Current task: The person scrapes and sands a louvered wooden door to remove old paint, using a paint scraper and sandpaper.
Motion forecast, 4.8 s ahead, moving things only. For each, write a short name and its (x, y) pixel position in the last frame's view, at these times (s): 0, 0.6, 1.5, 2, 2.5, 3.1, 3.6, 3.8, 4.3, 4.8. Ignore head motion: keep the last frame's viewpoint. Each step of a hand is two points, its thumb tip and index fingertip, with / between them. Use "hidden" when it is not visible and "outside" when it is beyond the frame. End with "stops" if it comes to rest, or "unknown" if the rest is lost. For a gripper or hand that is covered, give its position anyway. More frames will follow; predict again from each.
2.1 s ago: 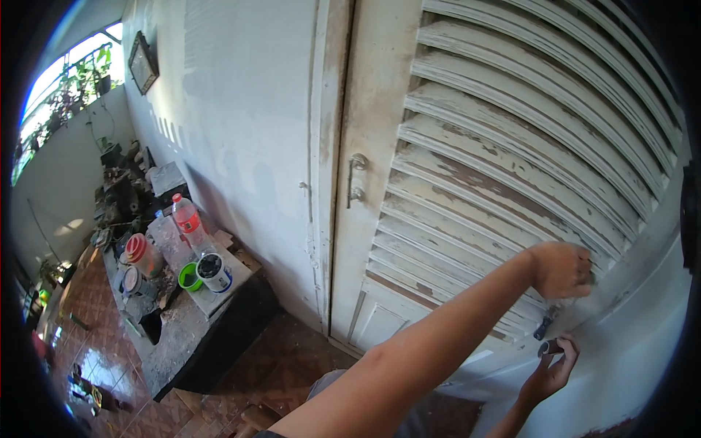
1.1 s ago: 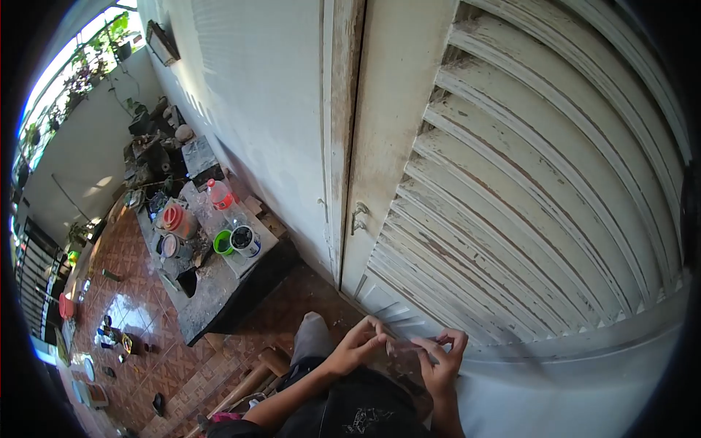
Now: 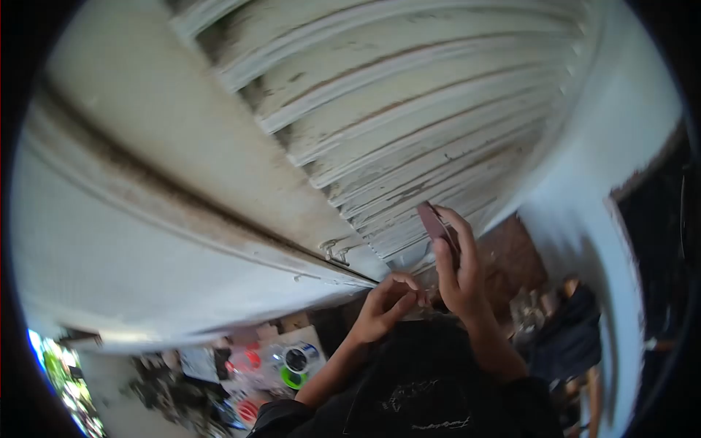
metal paint scraper with black handle: hidden (335, 331) (333, 327) (338, 325) (341, 324) (332, 322) (331, 330) (331, 336) (332, 348) (331, 350)
folded reddish-brown sandpaper: (437, 227) (371, 222) (370, 225) (364, 214) (354, 213) (344, 219) (340, 219) (345, 214) (347, 211) (343, 218)
left hand: (413, 296)/(416, 288) (328, 317)/(333, 314) (319, 316)/(325, 313) (321, 314)/(326, 312) (323, 314)/(327, 310) (321, 315)/(323, 311) (318, 317)/(321, 311) (313, 318)/(316, 314) (312, 324)/(316, 320) (315, 327)/(319, 325)
right hand: (441, 235)/(443, 204) (366, 236)/(385, 203) (363, 221)/(378, 208) (360, 226)/(378, 195) (354, 224)/(365, 193) (342, 228)/(360, 199) (340, 233)/(352, 204) (347, 231)/(355, 198) (341, 225)/(356, 197) (337, 235)/(350, 203)

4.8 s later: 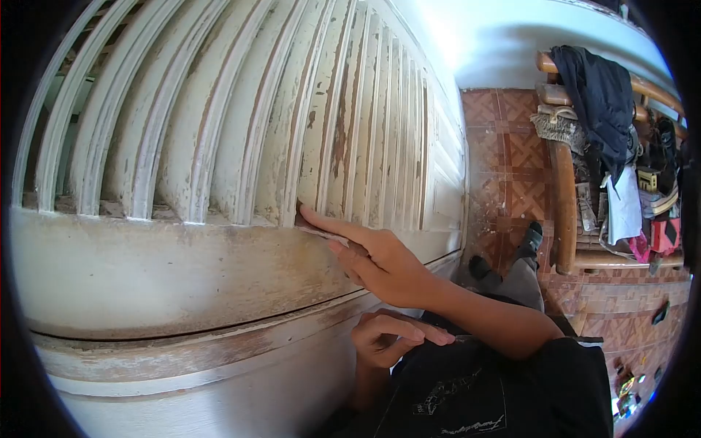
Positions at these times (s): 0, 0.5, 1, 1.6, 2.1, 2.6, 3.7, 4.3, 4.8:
metal paint scraper with black handle: (458, 338) (458, 333) (462, 339) (467, 331) (468, 329) (491, 330) (483, 331) (493, 336) (505, 322)
folded reddish-brown sandpaper: (318, 229) (315, 193) (314, 200) (317, 191) (318, 209) (320, 211) (314, 205) (308, 201) (393, 208)
left hand: (420, 339)/(419, 333) (421, 341)/(419, 336) (427, 342)/(424, 338) (432, 333)/(430, 327) (436, 331)/(433, 327) (460, 333)/(460, 328) (462, 348)/(463, 343) (467, 356)/(475, 350) (478, 339)/(485, 333)
right hand: (330, 246)/(308, 212) (348, 217)/(311, 178) (348, 216)/(310, 181) (346, 230)/(309, 188) (354, 242)/(311, 197) (356, 243)/(316, 200) (353, 239)/(308, 203) (357, 236)/(316, 204) (436, 234)/(403, 201)

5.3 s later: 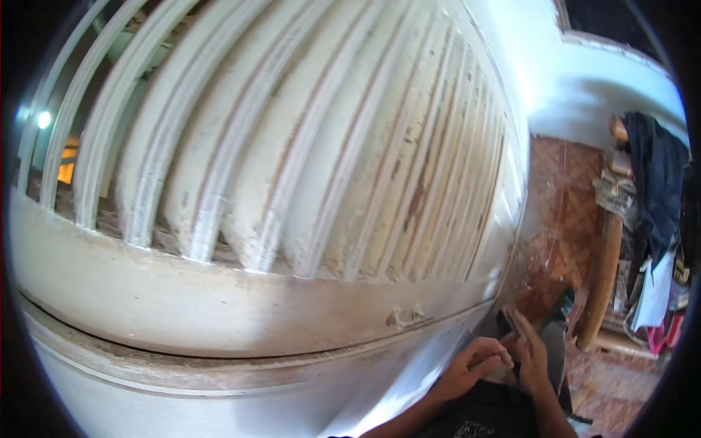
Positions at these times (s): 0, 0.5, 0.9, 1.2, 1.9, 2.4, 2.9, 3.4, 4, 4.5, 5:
metal paint scraper with black handle: (504, 369) (498, 343) (493, 327) (518, 222) (423, 237) (414, 237) (415, 240) (412, 244) (412, 231) (414, 242) (413, 244)
folded reddish-brown sandpaper: (510, 322) (493, 341) (443, 316) (461, 310) (455, 267) (450, 262) (450, 266) (450, 266) (448, 250) (450, 264) (450, 261)
left hand: (494, 362)/(501, 349) (484, 352)/(494, 336) (450, 325)/(457, 315) (471, 298)/(469, 295) (393, 273)/(419, 241) (391, 277)/(419, 241) (390, 277)/(411, 246) (387, 282)/(426, 253) (386, 275)/(406, 248) (388, 285)/(425, 254) (391, 286)/(406, 252)
right hand: (520, 337)/(519, 312) (496, 365)/(496, 334) (546, 326)/(521, 314) (572, 189)/(542, 204) (485, 168)/(445, 209) (461, 143)/(438, 192) (462, 144)/(431, 197) (456, 147)/(424, 200) (454, 148)/(425, 196) (460, 146)/(435, 200) (456, 144)/(428, 199)

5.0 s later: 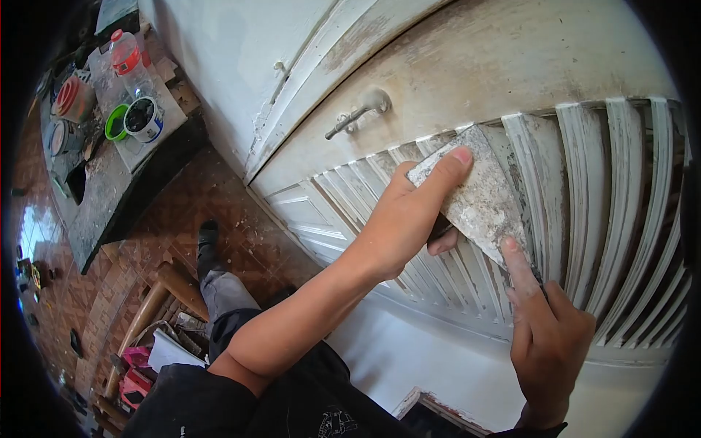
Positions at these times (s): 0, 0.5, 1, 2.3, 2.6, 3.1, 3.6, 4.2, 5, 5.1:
metal paint scraper with black handle: (482, 203) (501, 221) (497, 223) (238, 293) (255, 298) (317, 281) (372, 306) (432, 334) (481, 345) (487, 345)
left hand: (469, 151)/(475, 187) (495, 181)/(479, 231) (489, 183)/(495, 221) (212, 267)/(227, 271) (231, 276)/(244, 272) (299, 247)/(303, 244) (362, 285)/(357, 294) (433, 325)/(418, 324) (490, 335)/(471, 341) (497, 333)/(479, 340)
right hand: (523, 299)/(513, 250) (512, 314)/(514, 274) (523, 316)/(518, 269) (435, 210)/(496, 163) (376, 256)/(388, 196) (338, 343)/(367, 301) (381, 368)/(403, 338) (411, 380)/(436, 362) (450, 378)/(475, 367) (456, 376)/(481, 365)

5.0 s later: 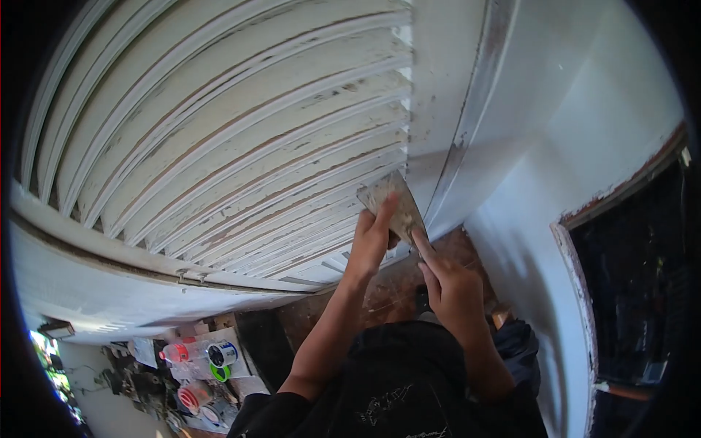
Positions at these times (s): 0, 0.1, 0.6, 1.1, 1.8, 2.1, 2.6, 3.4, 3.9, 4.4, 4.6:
metal paint scraper with black handle: (399, 210) (401, 202) (402, 200) (401, 200) (401, 192) (406, 197) (405, 194) (380, 315) (357, 323) (359, 306) (359, 303)
folded reddish-brown sandpaper: hidden hidden (386, 227) (384, 226) (383, 219) (385, 221) (384, 218) hidden hidden (373, 281) (368, 267)
left hand: (389, 194)/(399, 215) (391, 182)/(401, 205) (387, 175)/(392, 179) (390, 176)/(401, 182) (385, 166)/(402, 172) (391, 173)/(406, 181) (388, 168)/(403, 176) (357, 305)/(380, 295) (329, 310)/(366, 307) (337, 292)/(372, 284) (335, 288)/(366, 275)
right hand: (421, 267)/(418, 233) (424, 258)/(421, 223) (427, 249)/(420, 214) (422, 251)/(417, 217) (426, 244)/(419, 211) (429, 246)/(424, 214) (426, 246)/(427, 220) (383, 310)/(386, 287) (369, 326)/(356, 296) (381, 310)/(363, 295) (391, 280)/(368, 263)

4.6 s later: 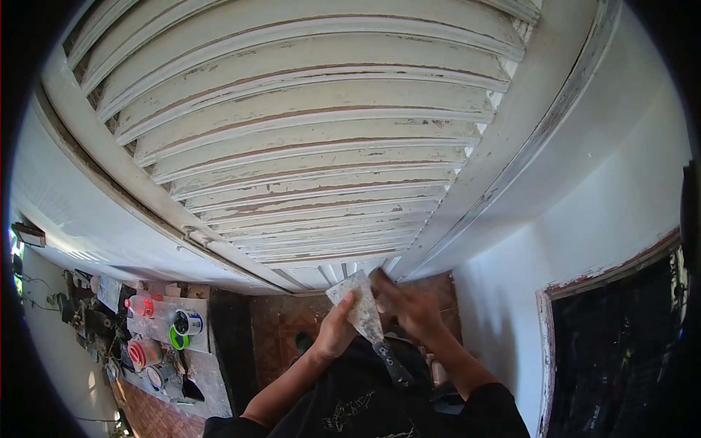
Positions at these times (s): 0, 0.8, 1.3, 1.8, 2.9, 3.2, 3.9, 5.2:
metal paint scraper with black handle: (364, 312) (349, 312) (359, 309) (351, 304) (312, 303) (260, 292) (284, 292) (309, 324)
folded reddish-brown sandpaper: (379, 281) (443, 199) (442, 198) (441, 201) (416, 203) (407, 208) (450, 197) (451, 189)
left hand: (347, 292)/(376, 288) (333, 295)/(367, 305) (344, 290)/(375, 309) (337, 286)/(369, 303) (293, 288)/(321, 299) (253, 284)/(270, 287) (288, 292)/(295, 296) (313, 323)/(320, 326)
right hand: (394, 299)/(383, 278) (439, 207)/(437, 186) (440, 209)/(436, 186) (436, 206)/(436, 189) (421, 217)/(422, 194) (414, 229)/(413, 203) (441, 203)/(450, 187) (442, 204)/(454, 184)

